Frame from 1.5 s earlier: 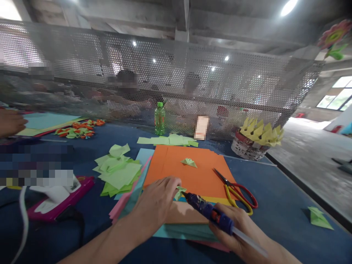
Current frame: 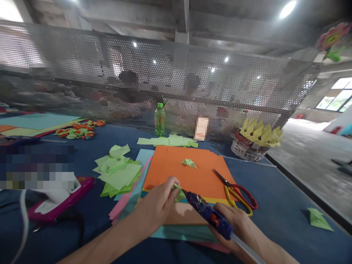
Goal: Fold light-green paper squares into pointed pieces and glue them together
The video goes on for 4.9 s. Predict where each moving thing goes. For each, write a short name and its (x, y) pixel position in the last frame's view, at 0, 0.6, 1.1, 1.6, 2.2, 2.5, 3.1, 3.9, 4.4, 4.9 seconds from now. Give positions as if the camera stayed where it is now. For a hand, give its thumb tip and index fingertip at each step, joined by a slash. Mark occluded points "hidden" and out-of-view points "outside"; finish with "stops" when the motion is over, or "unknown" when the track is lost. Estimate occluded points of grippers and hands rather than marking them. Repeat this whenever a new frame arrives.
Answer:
blue hot glue gun: (211, 214) (228, 180) (230, 180) (230, 177) (230, 176) (229, 178) (228, 180) (215, 194) (214, 195) (213, 196)
right hand: (211, 228)/(216, 229) (228, 183)/(226, 196) (231, 183)/(234, 202) (233, 179)/(230, 194) (232, 179)/(225, 190) (230, 180)/(229, 197) (228, 181)/(230, 200) (216, 202)/(221, 226) (214, 203)/(220, 230) (212, 205)/(219, 234)

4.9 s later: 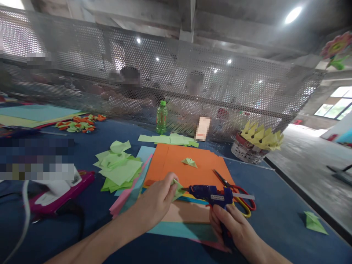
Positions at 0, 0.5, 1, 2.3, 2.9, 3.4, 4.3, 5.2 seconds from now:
blue hot glue gun: (213, 196) (212, 197) (212, 197) (210, 208) (211, 209) (211, 197) (220, 181) (221, 171)
left hand: (179, 183)/(177, 189) (180, 184)/(176, 191) (180, 184)/(177, 191) (180, 185)/(176, 192) (180, 182)/(176, 188) (178, 181)/(174, 188) (175, 179)/(171, 185) (176, 181)/(171, 188)
right hand: (213, 204)/(218, 233) (212, 205)/(218, 234) (211, 207)/(219, 239) (210, 218)/(203, 218) (209, 220)/(206, 220) (213, 205)/(205, 215) (225, 209)/(221, 199) (235, 179)/(225, 192)

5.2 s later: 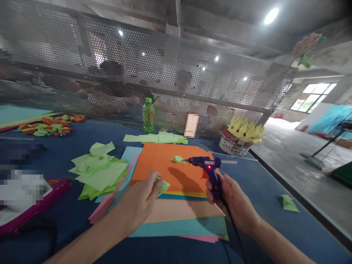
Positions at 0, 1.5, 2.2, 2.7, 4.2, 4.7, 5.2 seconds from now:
blue hot glue gun: (208, 166) (212, 164) (212, 164) (212, 164) (202, 193) (200, 197) (201, 198)
left hand: (163, 180)/(158, 188) (168, 186)/(162, 194) (168, 186)/(163, 193) (169, 186)/(163, 191) (169, 196)/(167, 189) stops
right hand: (221, 173)/(211, 186) (226, 167)/(216, 176) (225, 167)/(216, 177) (225, 167)/(216, 177) (200, 205)/(195, 201) (200, 209)/(202, 213) (199, 209)/(202, 214)

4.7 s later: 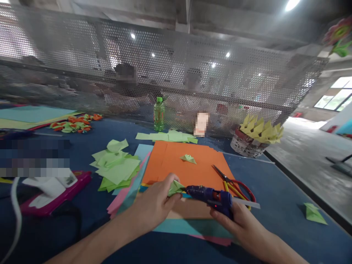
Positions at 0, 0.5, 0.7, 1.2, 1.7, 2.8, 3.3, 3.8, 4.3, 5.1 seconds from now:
blue hot glue gun: (212, 197) (212, 198) (212, 198) (212, 198) (211, 199) (211, 199) (211, 198) (238, 165) (258, 159) (250, 164)
folded light-green pointed paper piece: (176, 188) (176, 188) (176, 188) (176, 187) (176, 188) (176, 189) (176, 188) (172, 178) (174, 157) (173, 156)
left hand: (180, 193)/(178, 186) (179, 192)/(178, 186) (179, 192)/(177, 185) (179, 192)/(177, 186) (178, 191)/(176, 186) (178, 193)/(177, 186) (178, 192)/(177, 185) (175, 182)/(173, 179) (178, 161)/(175, 156) (169, 167)/(168, 154)
right hand: (212, 209)/(213, 214) (211, 209)/(213, 215) (211, 208)/(215, 214) (211, 207)/(212, 211) (210, 208)/(212, 211) (212, 209)/(212, 214) (214, 209)/(213, 213) (233, 174)/(237, 187) (256, 160)/(256, 168) (250, 164)/(253, 174)

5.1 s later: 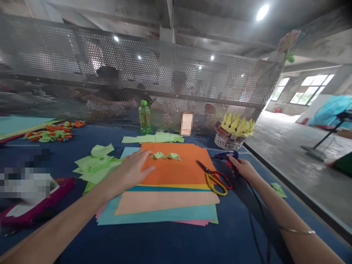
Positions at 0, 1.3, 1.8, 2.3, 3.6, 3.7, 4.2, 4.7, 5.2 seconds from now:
light-green paper square: hidden hidden (111, 169) (112, 172) (173, 188) stops
left hand: (154, 165)/(153, 154) (115, 173)/(117, 175) (110, 177)/(107, 169) (113, 180)/(111, 171) (169, 206)/(174, 208) (169, 209)/(174, 210) (163, 210)/(171, 213) (165, 215)/(170, 216) (169, 204)/(173, 213)

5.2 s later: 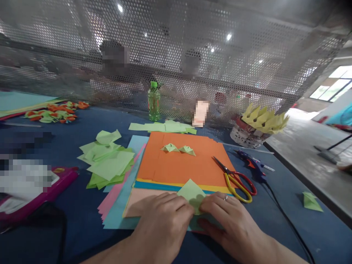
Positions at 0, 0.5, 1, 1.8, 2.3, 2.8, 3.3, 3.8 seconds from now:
light-green paper square: (191, 195) (194, 198) (194, 199) (197, 206) (192, 198) (193, 204) stops
left hand: (188, 211)/(192, 221) (184, 211)/(191, 216) (183, 217)/(188, 224) (183, 209)/(186, 220) (182, 194)/(184, 187) (179, 202)/(186, 192) (179, 201)/(186, 190) (179, 199)/(186, 189)
right hand: (203, 217)/(202, 216) (206, 217)/(205, 225) (206, 219)/(202, 222) (206, 225)/(207, 219) (203, 197)/(208, 205) (205, 204)/(212, 211) (203, 201)/(210, 209) (204, 199)/(209, 207)

